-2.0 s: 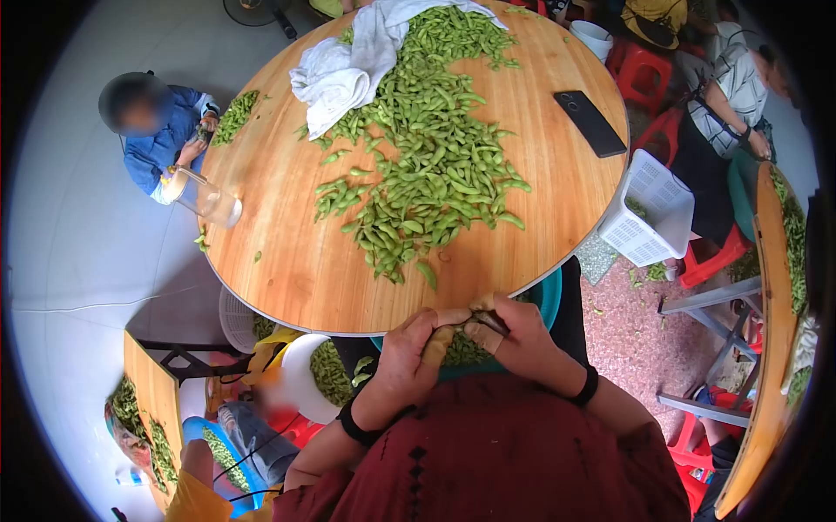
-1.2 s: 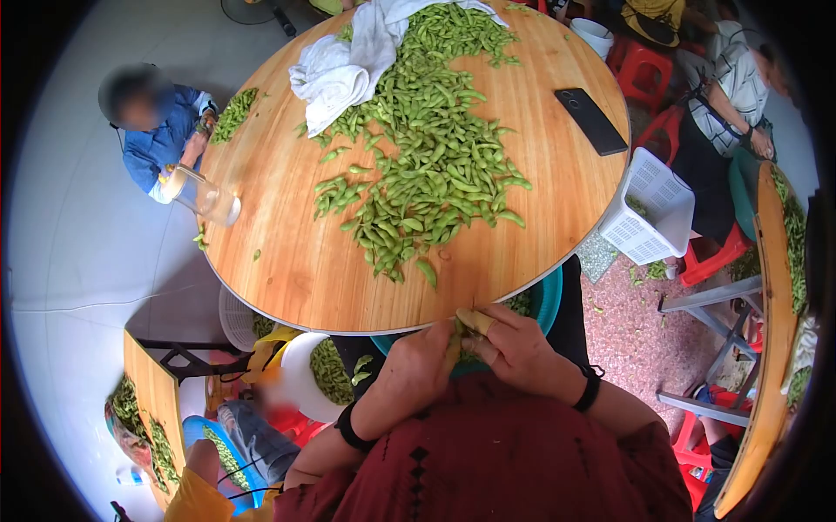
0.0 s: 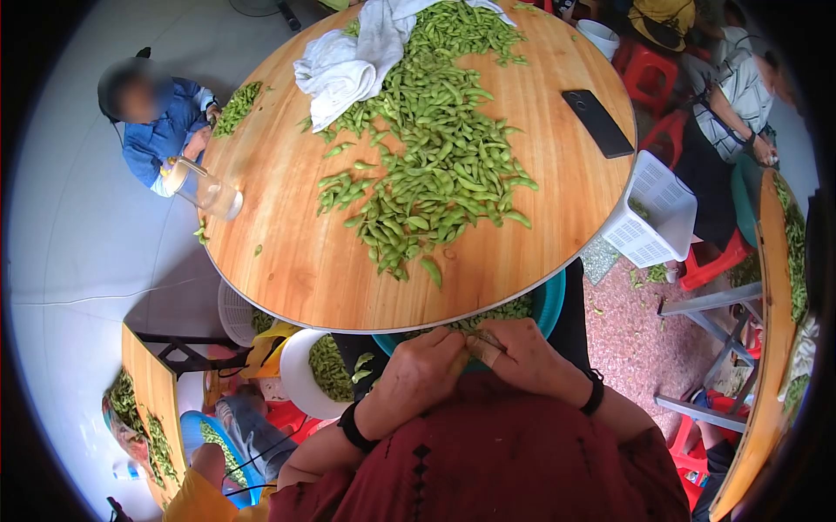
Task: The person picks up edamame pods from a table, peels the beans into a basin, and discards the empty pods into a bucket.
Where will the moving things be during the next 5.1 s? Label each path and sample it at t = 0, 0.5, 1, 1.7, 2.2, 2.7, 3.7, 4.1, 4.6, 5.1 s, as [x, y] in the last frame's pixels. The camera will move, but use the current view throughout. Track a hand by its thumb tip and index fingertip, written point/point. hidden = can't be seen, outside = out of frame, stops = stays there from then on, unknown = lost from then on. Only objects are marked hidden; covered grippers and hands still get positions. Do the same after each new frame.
green edamame pod: [431, 270] [431, 268] [457, 281] [452, 294] [455, 314] [446, 310] [456, 325] hidden hidden hidden
small metal peeling blade: [490, 338] [488, 320] [478, 290] [471, 302] [474, 314] [466, 315] [480, 328] hidden hidden hidden
left hand: [466, 354]/[462, 347] [434, 284]/[423, 275] [447, 288]/[441, 278] [436, 307]/[450, 275] [442, 318]/[454, 295] [435, 319]/[440, 302] [460, 342]/[449, 304] [369, 342]/[358, 298] [383, 189]/[392, 164] [396, 201]/[406, 178]
right hand: [474, 341]/[487, 344] [481, 331]/[484, 323] [475, 297]/[469, 302] [463, 312]/[451, 313] [466, 320]/[457, 320] [458, 321]/[451, 324] [467, 337]/[471, 321] [469, 356]/[460, 348] [471, 349]/[465, 334] [469, 334]/[462, 323]

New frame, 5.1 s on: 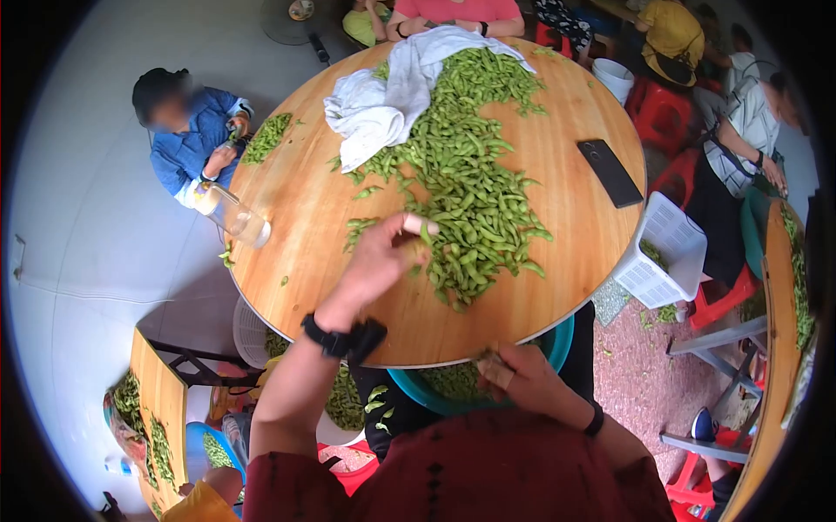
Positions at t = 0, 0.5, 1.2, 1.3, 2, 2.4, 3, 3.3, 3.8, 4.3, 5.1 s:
green edamame pod: [426, 235] [459, 337] [472, 364] [477, 375] [475, 364] hidden hidden hidden hidden hidden hidden
green edamame pod: hidden hidden hidden hidden hidden hidden hidden hidden [466, 326] [466, 345] [472, 371]
small metal peeling blade: hidden [483, 347] [487, 355] [487, 356] [490, 362] [492, 369] [494, 380] [500, 379] [476, 334] [480, 353] [491, 378]
left hand: [421, 249]/[431, 228] [458, 347]/[463, 331] [457, 376]/[460, 365] [460, 393]/[463, 380] [463, 381]/[459, 378] [342, 299]/[354, 282] [388, 218]/[399, 208] [406, 187]/[417, 176] [450, 338]/[459, 318] [450, 358]/[463, 330] [459, 379]/[462, 374]
right hand: [481, 373]/[475, 363] [477, 357]/[470, 342] [492, 371]/[487, 356] [491, 383]/[483, 375] [480, 374]/[483, 365] [481, 388]/[485, 378] [481, 387]/[484, 379] [485, 389]/[490, 384] [468, 341]/[458, 329] [475, 363]/[467, 357] [482, 384]/[475, 384]

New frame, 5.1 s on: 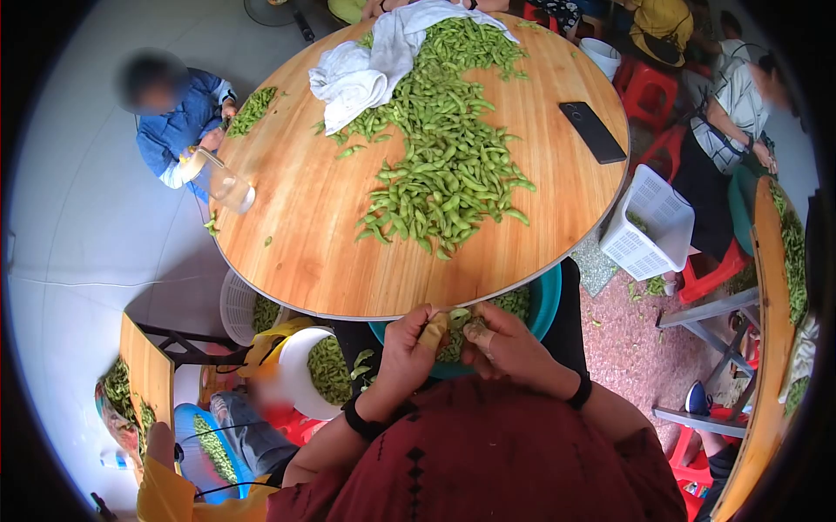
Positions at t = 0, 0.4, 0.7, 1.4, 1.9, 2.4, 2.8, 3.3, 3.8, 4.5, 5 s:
green edamame pod: hidden hidden hidden hidden hidden [467, 278] [469, 308] [459, 307] [469, 311] hidden hidden
small metal peeling blade: [478, 324] [485, 320] [492, 314] hidden hidden [485, 285] [481, 297] [477, 311] [479, 313] [474, 298] [469, 287]
left hand: [445, 327]/[448, 322] [449, 331]/[455, 318] [453, 337]/[455, 324] [359, 325]/[360, 314] [395, 245]/[407, 227] [451, 288]/[470, 258] [461, 325]/[469, 290] [446, 314]/[452, 298] [461, 331]/[466, 309] [367, 237]/[368, 220] [441, 292]/[453, 269]
right hand: [469, 329]/[461, 331] [470, 326]/[477, 312] [478, 321]/[482, 315] [470, 340]/[474, 331] [477, 327]/[465, 318] [480, 294]/[469, 296] [479, 313]/[467, 313] [470, 318]/[460, 321] [471, 321]/[477, 298] [470, 334]/[468, 323] [464, 297]/[453, 284]

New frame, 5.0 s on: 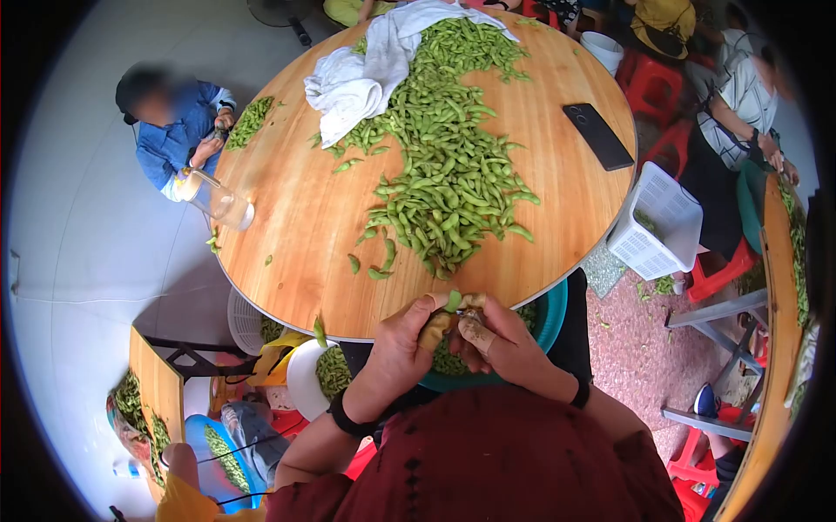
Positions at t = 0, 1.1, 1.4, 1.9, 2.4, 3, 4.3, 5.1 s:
green edamame pod: [453, 301] [464, 329] [461, 336] [463, 329] [463, 352] [448, 353] [464, 358] [457, 363]
small metal peeling blade: [469, 313] [477, 339] [484, 333] [498, 341] [492, 338] [486, 339] [494, 337] [477, 342]
left hand: [439, 319]/[451, 296] [449, 343]/[457, 327] [447, 336]/[460, 324] [448, 342]/[437, 309] [446, 368]/[446, 322] [441, 364]/[444, 331] [460, 378]/[453, 370] [451, 371]/[444, 370]
right hand: [464, 324]/[453, 310] [471, 344]/[462, 344] [479, 340]/[473, 341] [476, 343]/[483, 322] [471, 355]/[466, 347] [463, 350]/[465, 343] [476, 347]/[465, 348] [459, 361]/[460, 357]

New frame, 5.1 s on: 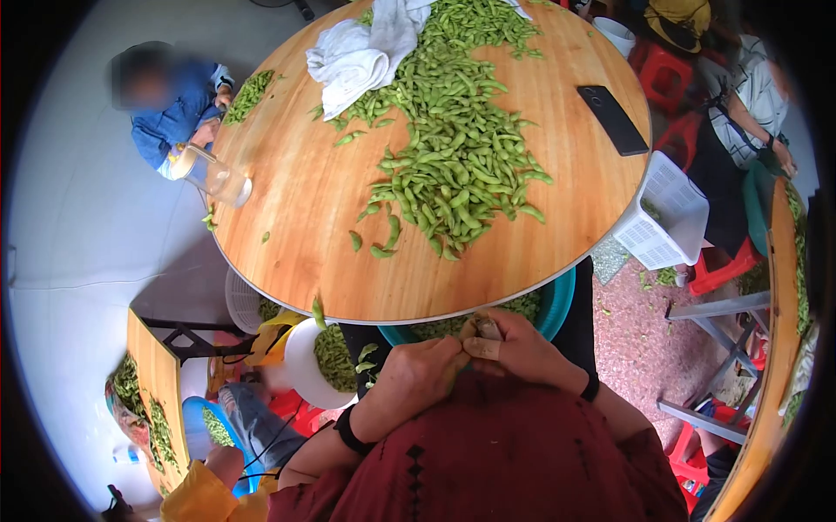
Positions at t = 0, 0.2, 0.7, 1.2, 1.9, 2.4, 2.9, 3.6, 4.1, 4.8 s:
short green edamame pod: [355, 240] [355, 240] [353, 243] [449, 316] [472, 335] [468, 329] [467, 334] [474, 328] hidden hidden
curved green edamame pod: [381, 252] [381, 252] [381, 252] [381, 252] [381, 252] [381, 252] [381, 252] [381, 252] [381, 252] [441, 306]
small metal peeling blade: [486, 328] [485, 334] [469, 343] [473, 320] [490, 336] [493, 334] [492, 330] [490, 325] [482, 321] [471, 316]
left hand: [457, 358]/[450, 357] [371, 332]/[365, 332] [343, 251]/[348, 237] [440, 322]/[447, 299] [455, 354]/[463, 340] [454, 337]/[460, 323] [458, 341]/[461, 331] [461, 333]/[462, 323] [388, 371]/[383, 367] [443, 321]/[451, 292]
right hand: [467, 348]/[467, 343] [467, 347]/[469, 343] [461, 356]/[460, 349] [466, 330]/[457, 318] [481, 348]/[479, 335] [481, 341]/[479, 327] [481, 349]/[484, 330] [474, 337]/[473, 328] [486, 339]/[487, 327] [467, 327]/[456, 312]

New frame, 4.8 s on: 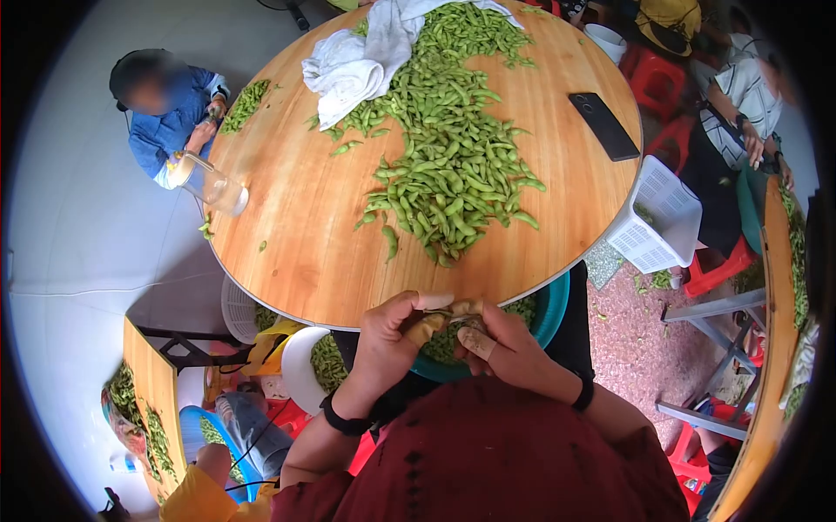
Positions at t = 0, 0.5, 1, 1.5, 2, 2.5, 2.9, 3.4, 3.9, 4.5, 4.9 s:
long green edamame pod: [391, 243] [391, 243] [442, 285] [470, 319] [488, 350] [489, 335] [490, 333] [465, 344] [482, 346] hidden hidden
small metal peeling blade: [468, 321] [471, 337] [472, 318] [484, 329] [494, 337] [504, 345] [515, 342] [510, 345] [501, 342] [506, 342] [501, 353]
left hand: [440, 326]/[447, 297] [366, 286]/[361, 274] [426, 308]/[426, 293] [452, 335]/[467, 314] [472, 359]/[481, 337] [479, 353]/[484, 338] [471, 339]/[477, 327] [467, 353]/[458, 324] [472, 358]/[475, 331] [357, 357]/[354, 345] [401, 246]/[417, 227]
right hand: [464, 331]/[452, 317] [466, 345]/[459, 337] [465, 329]/[459, 319] [476, 342]/[465, 328] [493, 359]/[477, 355] [495, 350]/[487, 352] [497, 341]/[503, 332] [498, 343]/[504, 330] [488, 354]/[490, 341] [497, 343]/[496, 332] [491, 355]/[483, 338]

